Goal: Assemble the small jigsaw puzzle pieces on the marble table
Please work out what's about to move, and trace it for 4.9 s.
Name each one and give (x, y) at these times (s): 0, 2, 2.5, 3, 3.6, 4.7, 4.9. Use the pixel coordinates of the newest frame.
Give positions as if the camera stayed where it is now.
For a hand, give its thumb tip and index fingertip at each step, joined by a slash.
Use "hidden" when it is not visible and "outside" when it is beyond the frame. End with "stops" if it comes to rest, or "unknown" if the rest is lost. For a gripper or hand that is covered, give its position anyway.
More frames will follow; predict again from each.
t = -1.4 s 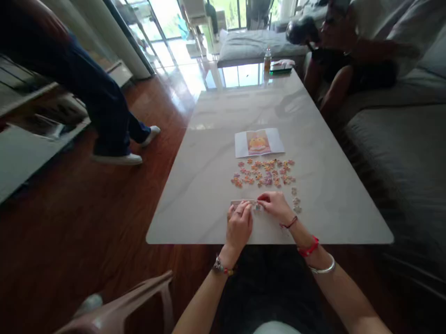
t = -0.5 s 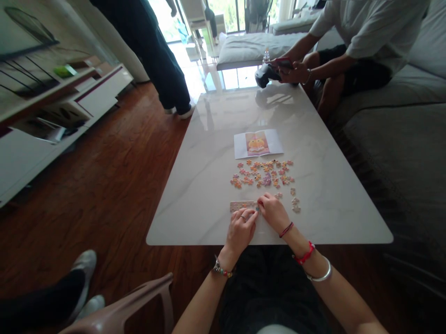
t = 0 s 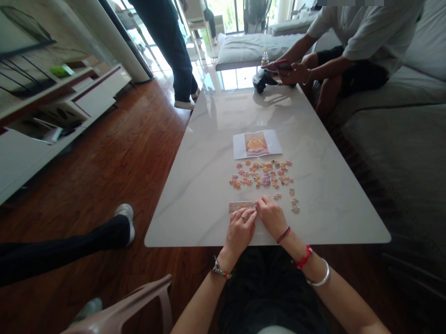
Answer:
pale green puzzle piece: (256, 206) (266, 198) stops
right hand: (258, 205)/(258, 208) (300, 205)/(298, 198) (300, 204)/(298, 198) (300, 205)/(298, 198) (294, 204)/(294, 203) (269, 202)/(266, 196) (267, 203)/(266, 202)

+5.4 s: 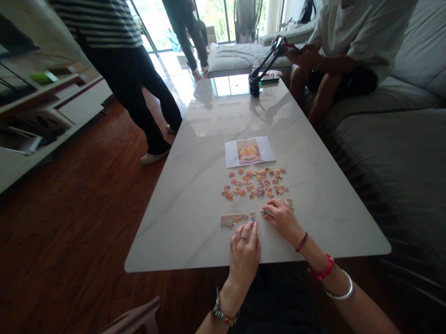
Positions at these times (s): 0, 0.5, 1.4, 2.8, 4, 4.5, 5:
left hand: (254, 241)/(258, 225) (250, 237)/(254, 223) (247, 238)/(253, 227) (235, 226)/(238, 217) (235, 224)/(237, 216) (234, 225)/(238, 216) (238, 220)/(242, 211)
right hand: (265, 215)/(263, 212) (282, 207)/(277, 201) (285, 198)/(282, 194) (288, 194)/(285, 190) (290, 190)/(286, 191) (287, 187)/(283, 184) (247, 174)/(248, 176)

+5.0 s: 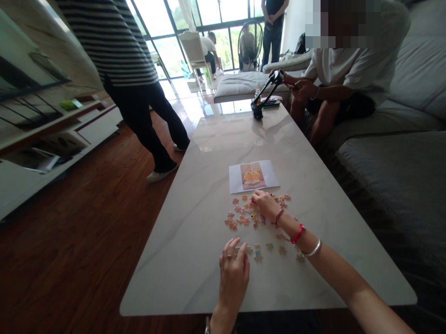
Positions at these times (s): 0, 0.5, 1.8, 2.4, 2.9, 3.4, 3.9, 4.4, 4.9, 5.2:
left hand: (244, 256)/(247, 246) (244, 256)/(248, 246) (245, 260)/(249, 250) (244, 261)/(249, 250) (245, 262)/(249, 250) (234, 260)/(235, 247) (229, 264)/(228, 248) (222, 263)/(223, 246) (225, 262)/(225, 247) (235, 267)/(239, 251)
right hand: (252, 202)/(253, 204) (266, 213)/(264, 212) (286, 202)/(285, 198) (270, 205)/(271, 204) (272, 206)/(270, 204) (309, 224)/(306, 218) (315, 239)/(312, 232) (313, 241)/(309, 232) (308, 243)/(305, 232) (301, 248)/(300, 243)

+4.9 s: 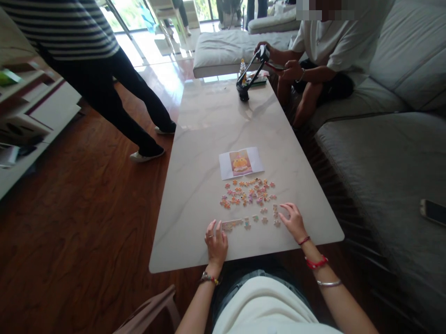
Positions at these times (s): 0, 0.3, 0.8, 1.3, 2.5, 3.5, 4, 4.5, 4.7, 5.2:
beige puzzle piece: (276, 212) (276, 213) (270, 216) (244, 220) (243, 222) (240, 224) stops
left hand: (223, 233)/(222, 223) (230, 235)/(233, 225) (241, 237)/(244, 226) (240, 238)/(243, 226) (240, 239)/(243, 226) (227, 233)/(233, 223) (226, 235)/(231, 225) (233, 242)/(240, 230) stops
right hand: (282, 214)/(281, 207) (277, 218)/(276, 214) (271, 219)/(270, 218) (246, 220)/(243, 221) (246, 225)/(243, 225) (242, 228)/(239, 228) (242, 227)/(240, 227) (243, 226)/(241, 227) (242, 228)/(241, 228) (243, 230)/(241, 229)

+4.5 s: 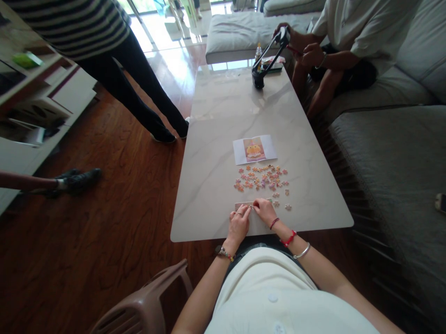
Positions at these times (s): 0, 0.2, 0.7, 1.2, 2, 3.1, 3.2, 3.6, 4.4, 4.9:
beige puzzle piece: (252, 205) (252, 205) (253, 205) (253, 206) (253, 206) (287, 195) (289, 192) (287, 195) hidden hidden
left hand: (246, 219)/(252, 209) (246, 218)/(252, 209) (244, 220)/(253, 210) (244, 221)/(252, 209) (243, 221)/(251, 209) (245, 209)/(249, 201) (247, 212)/(252, 203) (247, 219)/(252, 211) (249, 220)/(254, 213) (249, 220)/(255, 214)
right hand: (255, 206)/(253, 207) (254, 208)/(253, 208) (255, 209)/(253, 209) (255, 209)/(253, 209) (255, 207)/(254, 210) (292, 197)/(290, 196) (294, 194)/(291, 191) (289, 191)/(289, 192) (282, 186)/(281, 184) (281, 186)/(280, 186)

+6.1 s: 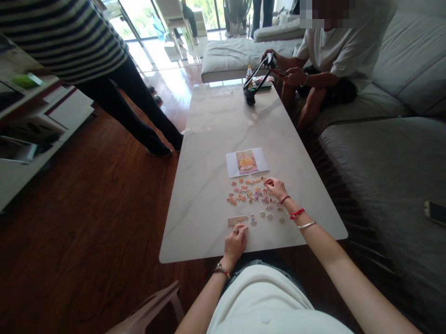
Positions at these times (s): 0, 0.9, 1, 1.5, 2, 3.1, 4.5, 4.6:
orange-pink puzzle piece: (265, 182) (278, 183) stops
pastel puzzle piece: hidden (280, 203) (280, 203) (280, 203) (282, 210) (257, 212) (249, 215) (250, 215)
left hand: (243, 236)/(247, 230) (242, 235)/(246, 229) (242, 235)/(246, 229) (242, 235)/(247, 229) (242, 236)/(247, 229) (249, 237)/(257, 225) (244, 233)/(249, 221) (244, 233)/(249, 221)
right hand: (267, 186)/(265, 185) (280, 184)/(279, 183) (282, 185)/(281, 184) (284, 198)/(283, 196) (285, 216)/(283, 212) (261, 218)/(257, 213) (251, 216)/(252, 217) (252, 216)/(252, 218)

